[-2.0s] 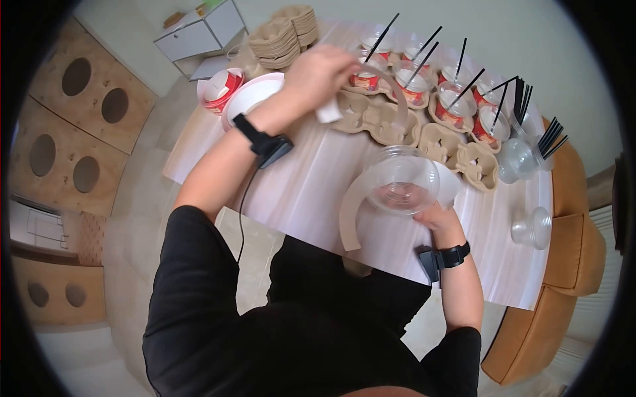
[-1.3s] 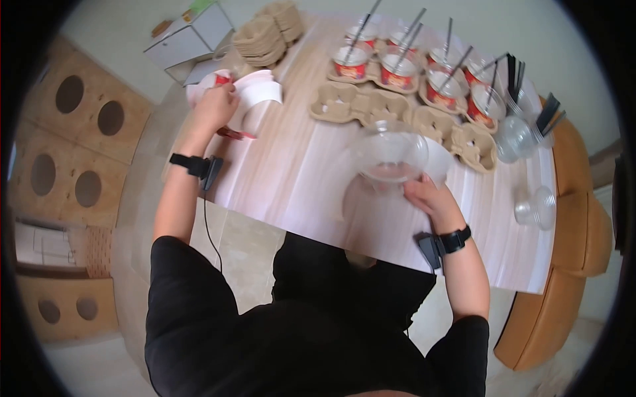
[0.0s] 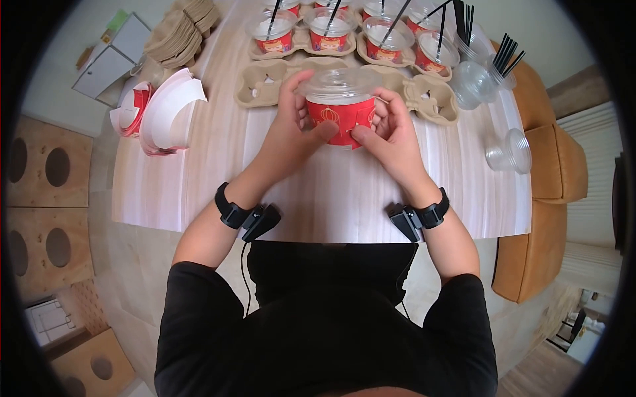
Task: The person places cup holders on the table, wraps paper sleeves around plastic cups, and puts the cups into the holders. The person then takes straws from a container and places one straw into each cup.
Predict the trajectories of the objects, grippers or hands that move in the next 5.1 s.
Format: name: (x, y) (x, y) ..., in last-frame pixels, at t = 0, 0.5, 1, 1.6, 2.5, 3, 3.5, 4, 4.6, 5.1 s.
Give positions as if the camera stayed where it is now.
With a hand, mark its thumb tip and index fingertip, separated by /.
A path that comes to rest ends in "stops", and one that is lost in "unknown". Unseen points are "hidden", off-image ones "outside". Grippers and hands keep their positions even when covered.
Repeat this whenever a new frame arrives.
clear plastic cup with lid: (340, 105) (347, 106) (349, 105) (344, 103) (345, 105) (342, 116) (343, 120) (338, 117) (345, 133) (342, 131)
red paper sleeve: (340, 120) (347, 121) (349, 120) (344, 117) (341, 116) (336, 123) (337, 133) (333, 127) (337, 148) (334, 145)
left hand: (336, 123)/(305, 71) (340, 122)/(305, 70) (341, 126)/(313, 107) (337, 121)/(314, 112) (333, 124)/(315, 109) (312, 103)/(318, 101) (310, 109)/(310, 86) (328, 117)/(300, 69) (346, 151)/(330, 89) (342, 149)/(327, 87)
right hand: (354, 132)/(366, 91) (360, 122)/(375, 92) (360, 121)/(382, 93) (357, 121)/(375, 90) (357, 124)/(376, 77) (365, 121)/(365, 83) (351, 133)/(360, 89) (362, 124)/(361, 94) (472, 41)/(476, 30) (449, 29)/(458, 25)

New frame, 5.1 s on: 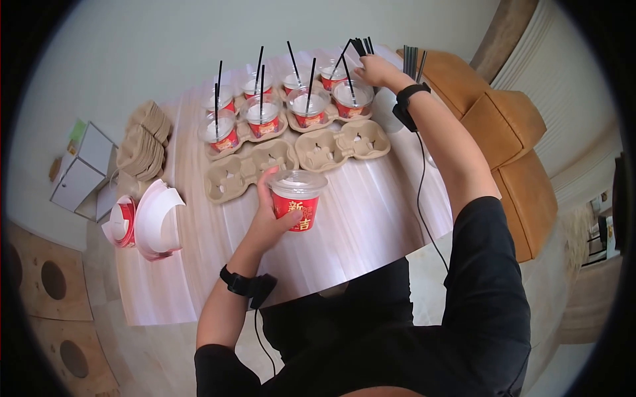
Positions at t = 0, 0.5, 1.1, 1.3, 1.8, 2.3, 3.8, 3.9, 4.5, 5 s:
clear plastic cup with lid: (296, 199) (287, 191) (302, 198) (297, 198) (298, 194) (247, 139) (222, 172) stops
red paper sleeve: (295, 211) (288, 204) (295, 212) (296, 213) (299, 207) (247, 153) (228, 183) stops
black straw: hidden (390, 58) (318, 145) (300, 163) (293, 156) (242, 105) (214, 155) stops
clear plastic cup: hidden hidden hidden hidden hidden hidden (446, 145) (447, 146) (450, 142) (367, 179)
left hand: (301, 212)/(275, 169) (292, 207)/(261, 164) (307, 227)/(278, 168) (297, 221)/(271, 163) (293, 216)/(267, 163) (301, 228)/(306, 236) (271, 190)/(279, 191) (272, 190)/(279, 191) (260, 187)/(268, 186) (270, 204)/(292, 174)
right hand: (354, 71)/(362, 63) (396, 33)/(399, 25) (322, 128)/(318, 117) (297, 165)/(294, 167) (300, 214)/(290, 173) (246, 157)/(242, 117) (458, 159)/(455, 153) (458, 162)/(453, 156) (462, 148)/(461, 144) (398, 168)/(392, 166)

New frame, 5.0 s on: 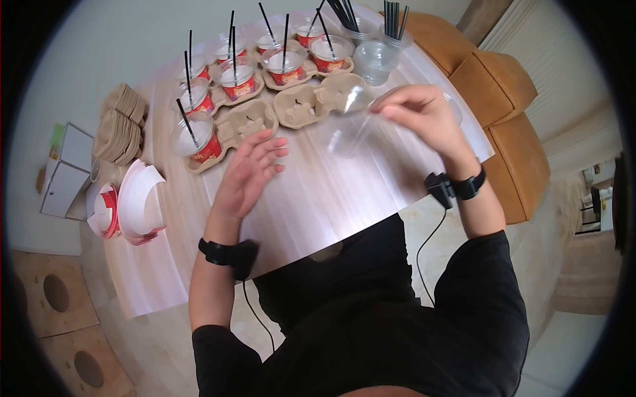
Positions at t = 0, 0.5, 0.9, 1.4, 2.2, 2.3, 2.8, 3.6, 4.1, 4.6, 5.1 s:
clear plastic cup: (350, 124) (260, 151) (245, 150) (253, 143) (270, 141) (278, 136) (270, 150) (285, 165) (281, 159) (278, 170) (278, 208)
clear plastic lid: hidden (369, 56) (368, 54) (343, 25) (279, 132) (280, 130) (269, 145) (270, 153) (270, 143) (272, 163) (276, 209)
red paper sleeve: hidden hidden hidden hidden hidden hidden hidden (128, 194) (128, 194) (130, 196) (239, 173)
left hand: (245, 161)/(269, 130) (230, 152)/(265, 132) (214, 149)/(250, 125) (229, 148)/(250, 125) (271, 165)/(246, 143) (269, 157)/(252, 142) (234, 144)/(251, 132) (261, 159)/(269, 127) (152, 181)/(148, 184) (121, 213)/(119, 223) (222, 195)/(218, 210)
right hand: (383, 111)/(376, 110) (365, 63)/(366, 53) (378, 64)/(379, 57) (360, 45)/(360, 40) (296, 127)/(287, 117) (298, 126)/(294, 110) (291, 168)/(272, 115) (288, 147)/(270, 158) (304, 149)/(260, 141) (306, 181)/(262, 157) (310, 207)/(258, 159)

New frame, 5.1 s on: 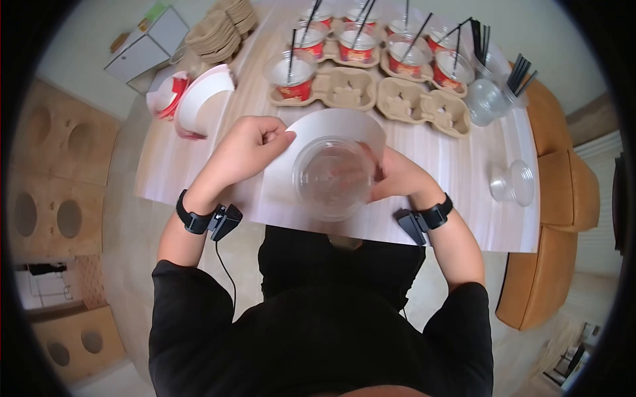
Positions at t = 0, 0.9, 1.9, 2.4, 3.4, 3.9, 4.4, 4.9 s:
clear plastic cup: (335, 179) (356, 108) (368, 113) stops
clear plastic lid: (333, 179) (356, 87) (368, 91) (368, 91) (367, 93) (367, 91) (372, 89) (376, 92)
red paper sleeve: (316, 127) (359, 125) (370, 123) (369, 123) (368, 125) (368, 124) (370, 126) (364, 122)
left hand: (291, 136)/(279, 148) (351, 121)/(326, 71) (357, 126)/(339, 82) (360, 131)/(335, 82) (362, 133)/(333, 83) (362, 133)/(330, 81) (359, 134)/(343, 108) (344, 110)/(335, 108)
right hand: (364, 195)/(342, 124) (373, 133)/(372, 105) (371, 126)/(385, 98) (381, 119)/(396, 96) (380, 121)/(401, 99) (378, 125)/(396, 104) (375, 128)/(391, 97) (382, 122)/(394, 88)

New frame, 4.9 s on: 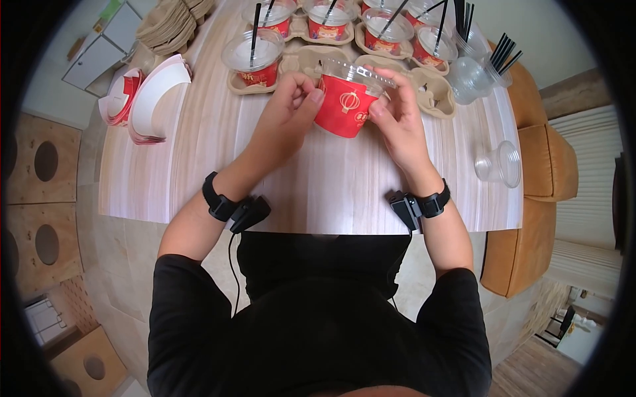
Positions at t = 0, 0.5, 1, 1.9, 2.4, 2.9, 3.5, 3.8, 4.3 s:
clear plastic cup: (349, 96) (347, 103) (349, 113) (322, 58) stops
clear plastic lid: (357, 72) (358, 78) (359, 88) (321, 46) (326, 49) stops
red paper sleeve: (344, 107) (340, 115) (343, 125) (322, 74) stops
black straw: hidden hidden hidden hidden hidden hidden (463, 18) (482, 17) outside
left hand: (322, 95)/(310, 93) (310, 86)/(330, 86) (321, 100)/(333, 99) (304, 89)/(310, 96) (303, 89)/(318, 94) (308, 97)/(300, 112) (308, 94)/(300, 108) (310, 93)/(305, 107) (311, 97)/(309, 109)
right hand: (367, 107)/(379, 67) (381, 103)/(366, 74) (369, 117)/(363, 78) (337, 74)/(329, 41) (355, 78)/(334, 37) (441, 34)/(441, 17) (462, 33)/(459, 20) (481, 21)/(479, 11) outside

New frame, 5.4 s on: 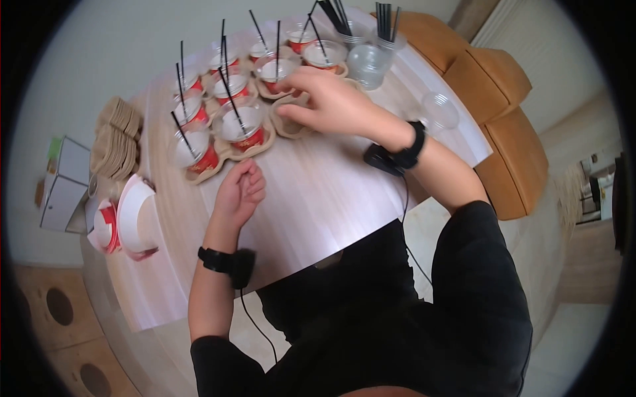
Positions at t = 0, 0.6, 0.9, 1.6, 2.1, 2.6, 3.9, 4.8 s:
clear plastic cup: (435, 111) (440, 111) (433, 100) (284, 188) (272, 176) (271, 172) (276, 167) (288, 190)
clear plastic lid: hidden hidden hidden (367, 61) (361, 59) (363, 53) (275, 163) (267, 185)
left hand: (252, 160)/(251, 171) (252, 161)/(254, 172) (253, 163)/(255, 172) (271, 189)/(292, 157) (245, 164)/(283, 159) (244, 167)/(278, 155) (256, 169)/(261, 171) (271, 180)/(281, 152)
right hand: (284, 109)/(284, 89) (455, 130)/(450, 122) (451, 113)/(447, 109) (309, 197)/(311, 187) (377, 74)/(376, 67) (382, 66)/(383, 61) (299, 151)/(300, 141) (289, 199)/(281, 190)

